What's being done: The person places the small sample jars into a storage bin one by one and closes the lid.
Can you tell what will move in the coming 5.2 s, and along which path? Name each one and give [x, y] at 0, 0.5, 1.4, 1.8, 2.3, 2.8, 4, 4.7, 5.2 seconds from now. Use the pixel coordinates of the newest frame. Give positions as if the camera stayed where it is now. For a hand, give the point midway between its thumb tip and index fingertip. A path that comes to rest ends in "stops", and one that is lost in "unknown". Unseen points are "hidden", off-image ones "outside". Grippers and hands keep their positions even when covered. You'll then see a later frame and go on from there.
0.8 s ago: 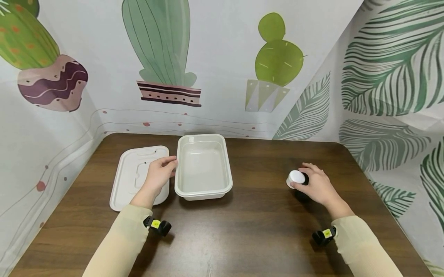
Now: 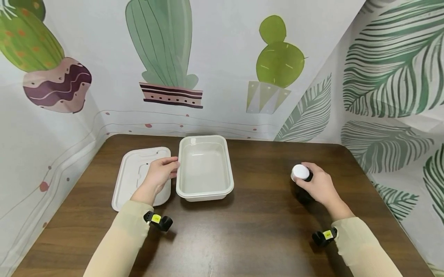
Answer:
small white sample jar: [300, 174] [298, 171] [291, 169] [290, 169] [289, 169] [287, 169] [280, 167] [273, 164] [266, 161]
off-white rectangular storage bin: [205, 168] [204, 169] [208, 169] [210, 169] [213, 169] [214, 169] stops
left hand: [179, 161] [179, 161] [183, 161] [186, 161] [189, 161] stops
right hand: [301, 172] [299, 168] [292, 167] [291, 167] [291, 167] [288, 166] [282, 165] [273, 161] [267, 158]

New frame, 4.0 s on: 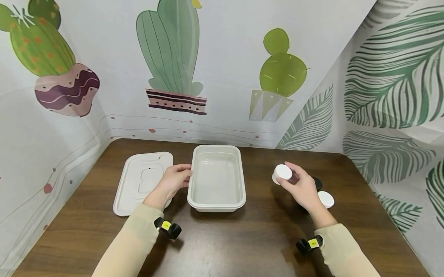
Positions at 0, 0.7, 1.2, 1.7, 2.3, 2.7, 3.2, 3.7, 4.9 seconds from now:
small white sample jar: [282, 174] [275, 171] [268, 167] [265, 166] [262, 165] [260, 165] [256, 164] [252, 164] [239, 160]
right hand: [284, 172] [275, 168] [269, 165] [265, 163] [262, 162] [260, 162] [256, 162] [252, 162] [238, 158]

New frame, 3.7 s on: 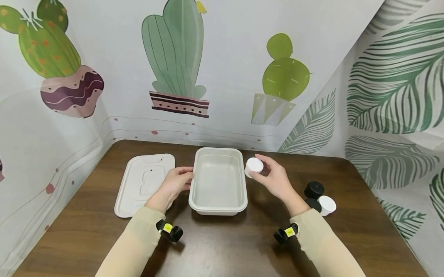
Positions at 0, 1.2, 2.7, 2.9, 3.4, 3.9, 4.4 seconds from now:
small white sample jar: [254, 167] [241, 163] [229, 163] [230, 163] [226, 163] [224, 162] [221, 161]
right hand: [254, 165] [240, 161] [228, 162] [228, 162] [225, 162] [223, 161] [220, 160]

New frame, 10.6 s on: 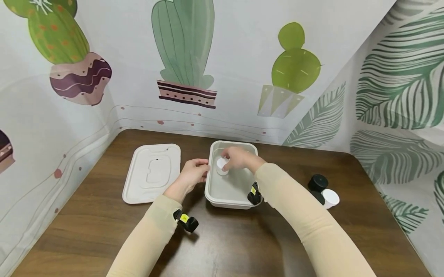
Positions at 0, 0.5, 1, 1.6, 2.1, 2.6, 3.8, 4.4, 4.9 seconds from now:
right hand: [223, 163] [224, 161] [224, 159] [227, 157] [232, 157] [238, 157] [246, 158] [252, 160] [257, 162]

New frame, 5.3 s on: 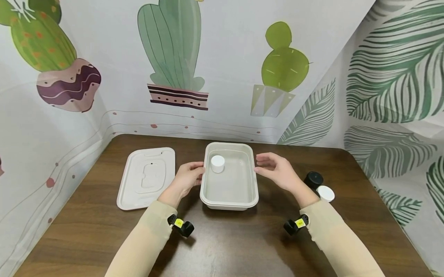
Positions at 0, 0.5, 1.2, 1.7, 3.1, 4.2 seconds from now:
right hand: [257, 163] [263, 165] [272, 166] [283, 167] [310, 172] [325, 177]

